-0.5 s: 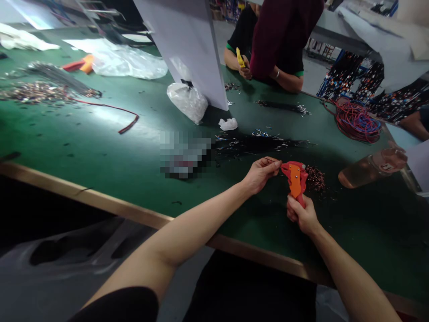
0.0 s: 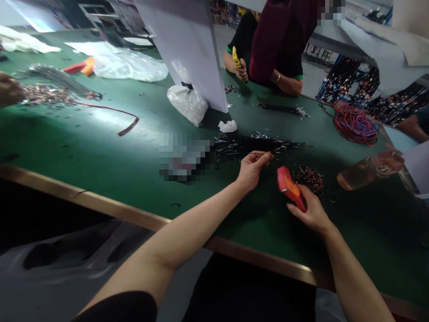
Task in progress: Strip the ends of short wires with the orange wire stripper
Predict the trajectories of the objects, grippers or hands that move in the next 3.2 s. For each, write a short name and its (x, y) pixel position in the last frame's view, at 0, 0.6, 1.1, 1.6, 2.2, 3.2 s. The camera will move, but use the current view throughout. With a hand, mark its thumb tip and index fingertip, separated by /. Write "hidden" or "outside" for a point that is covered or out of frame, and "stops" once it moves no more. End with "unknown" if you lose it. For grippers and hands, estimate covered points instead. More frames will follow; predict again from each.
orange and red wire stripper: (290, 189) (274, 204) (276, 205) (276, 205) (298, 194) (320, 192)
short black wire: (258, 157) (261, 165) (265, 173) (259, 160) (256, 156) (270, 179)
left hand: (273, 154)/(268, 156) (285, 172)/(282, 173) (292, 182)/(290, 184) (279, 160)/(274, 165) (278, 153)/(272, 159) (299, 176)/(295, 181)
right hand: (288, 205)/(289, 188) (289, 196)/(290, 187) (301, 187)/(297, 192) (304, 186)/(302, 180) (302, 206)/(299, 192) (308, 202)/(303, 196)

